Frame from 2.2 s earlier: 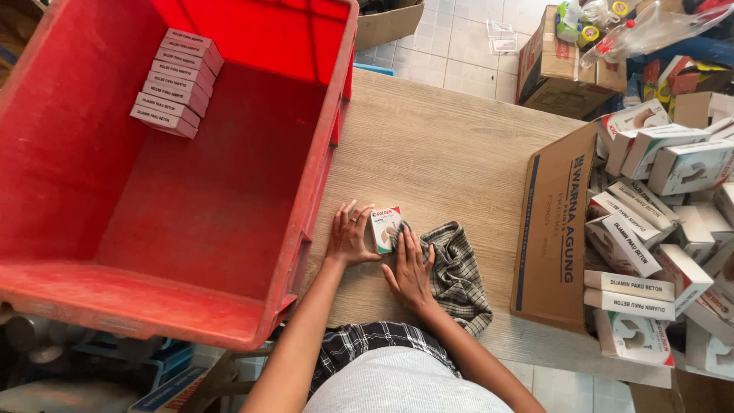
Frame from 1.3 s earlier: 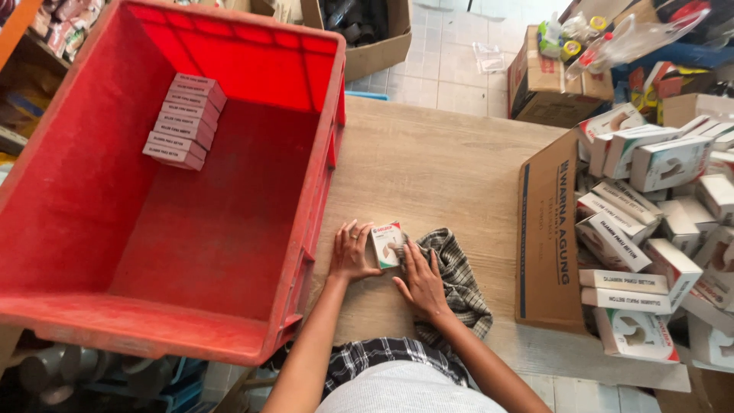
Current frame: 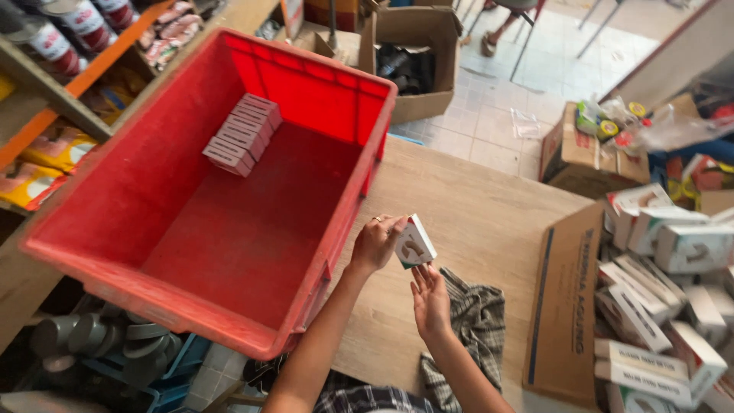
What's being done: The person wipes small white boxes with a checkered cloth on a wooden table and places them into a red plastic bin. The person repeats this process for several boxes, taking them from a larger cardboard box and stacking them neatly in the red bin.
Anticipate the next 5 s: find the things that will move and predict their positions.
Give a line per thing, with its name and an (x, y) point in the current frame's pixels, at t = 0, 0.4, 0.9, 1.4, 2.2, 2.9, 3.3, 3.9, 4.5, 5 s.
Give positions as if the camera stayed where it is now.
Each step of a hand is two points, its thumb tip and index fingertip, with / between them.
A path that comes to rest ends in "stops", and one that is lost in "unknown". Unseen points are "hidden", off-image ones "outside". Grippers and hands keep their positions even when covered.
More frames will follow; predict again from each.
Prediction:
small white printed box: (414, 242) (361, 208) (197, 129) (206, 156) (215, 158) (215, 162) stops
left hand: (405, 219)/(405, 220) (317, 263)/(317, 187) (126, 131)/(160, 120) (151, 130)/(191, 153) (171, 142)/(193, 159) (175, 142)/(192, 153) (214, 152)/(216, 171) (281, 142)/(281, 157) (582, 232)/(577, 241) (675, 230)/(658, 239)
right hand: (428, 270)/(427, 258) (389, 281)/(399, 228) (232, 170)/(246, 145) (226, 158)/(237, 159) (237, 174)/(241, 171) (220, 178)/(239, 175) (241, 189)/(252, 190) (263, 183)/(269, 181) (608, 279)/(591, 265) outside

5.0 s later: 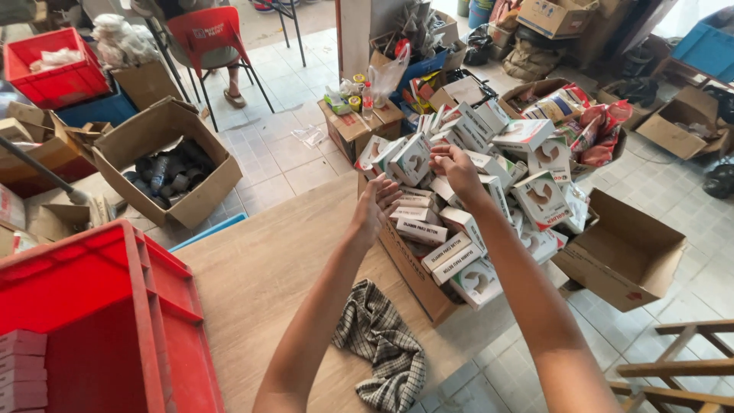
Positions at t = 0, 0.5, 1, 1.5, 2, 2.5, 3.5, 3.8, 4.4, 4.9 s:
checkered cloth: (382, 342) (382, 342) (382, 342) (382, 342) (382, 342) (382, 342) (383, 343) (370, 339) (361, 338) (359, 336)
small white printed box: (411, 158) (414, 162) (410, 144) (293, 184) (226, 289) (274, 325) (285, 338) (286, 337) (286, 331) (286, 331)
left hand: (384, 175)/(392, 181) (372, 164)/(395, 180) (361, 164)/(402, 155) (228, 251)/(280, 212) (166, 362)/(217, 315) (217, 368)/(260, 353) (289, 369)/(251, 318) (292, 367)/(264, 319) stops
right hand: (437, 157)/(432, 150) (406, 122)/(421, 129) (399, 109)/(401, 118) (281, 141)/(285, 155) (193, 262)/(207, 278) (241, 298)/(254, 314) (320, 331)/(312, 326) (292, 330)/(280, 322) (278, 377)/(273, 345) (278, 390)/(277, 354)

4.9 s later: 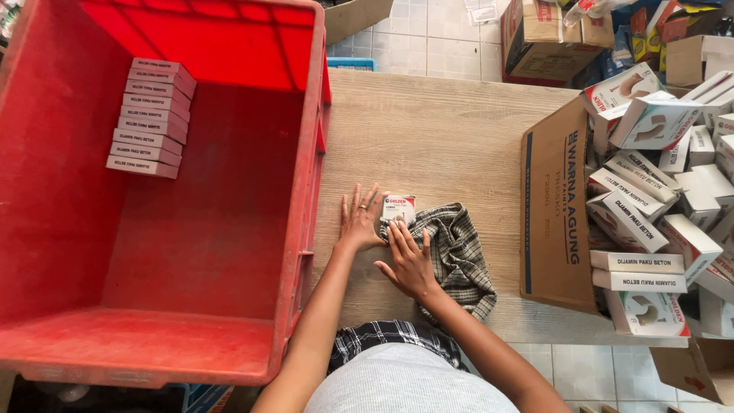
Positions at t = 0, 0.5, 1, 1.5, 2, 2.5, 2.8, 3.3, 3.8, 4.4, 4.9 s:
left hand: (386, 246)/(386, 193) (387, 244)/(387, 193) (386, 245)/(385, 194) (389, 248)/(383, 194) (387, 243)/(383, 194) (387, 244)/(382, 195) (388, 245)/(383, 195) (388, 250)/(392, 196) (390, 250)/(405, 192) (384, 246)/(387, 190) (387, 251)/(392, 199)
right hand: (375, 262)/(387, 231) (373, 255)/(386, 225) (377, 250)/(387, 221) (377, 240)/(388, 213) (383, 260)/(389, 232) (376, 236)/(389, 206) (381, 252)/(387, 228) (393, 241)/(388, 235) (388, 241)/(391, 218) (380, 259)/(382, 231) (403, 259)/(403, 236)

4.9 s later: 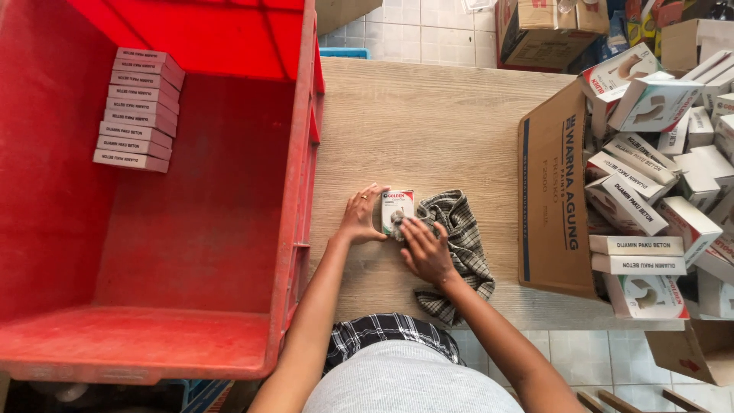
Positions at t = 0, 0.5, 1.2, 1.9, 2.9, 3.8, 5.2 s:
right hand: (400, 249)/(399, 225) (384, 247)/(391, 214) (399, 243)/(402, 213) (403, 227)/(400, 200) (386, 237)/(380, 226) (399, 224)/(390, 198) (393, 254)/(386, 224)

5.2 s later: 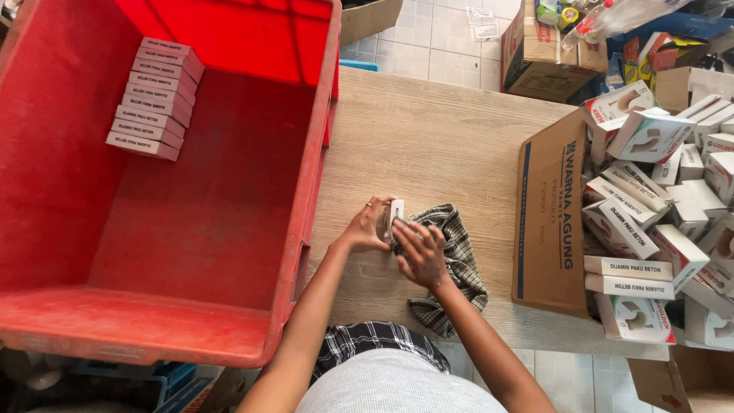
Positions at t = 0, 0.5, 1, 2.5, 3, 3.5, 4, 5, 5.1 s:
small white printed box: (395, 219) (391, 222) (389, 221) (383, 225) stops
left hand: (386, 250)/(394, 202) (387, 250)/(392, 200) (389, 252)/(391, 201) (373, 252)/(375, 203) stops
right hand: (397, 257)/(391, 228) (393, 234)/(387, 207) (389, 235)/(384, 211) (386, 255)/(379, 235) (383, 231)/(376, 212) (385, 227)/(379, 209) (383, 234)/(373, 216) (393, 232)/(386, 217) (391, 224)/(384, 209)

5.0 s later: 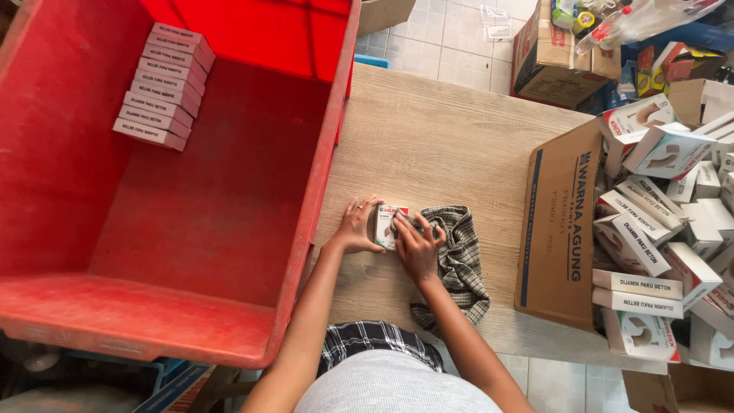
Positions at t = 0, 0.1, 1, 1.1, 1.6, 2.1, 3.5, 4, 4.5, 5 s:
right hand: (400, 234)/(393, 219) (398, 227)/(392, 211) (393, 257)/(387, 234) (390, 269)/(382, 246) (389, 235)/(391, 209) (388, 231)/(395, 204) (396, 267)/(385, 246) (391, 268)/(383, 241) (406, 202)/(397, 201) (417, 192)/(399, 199)

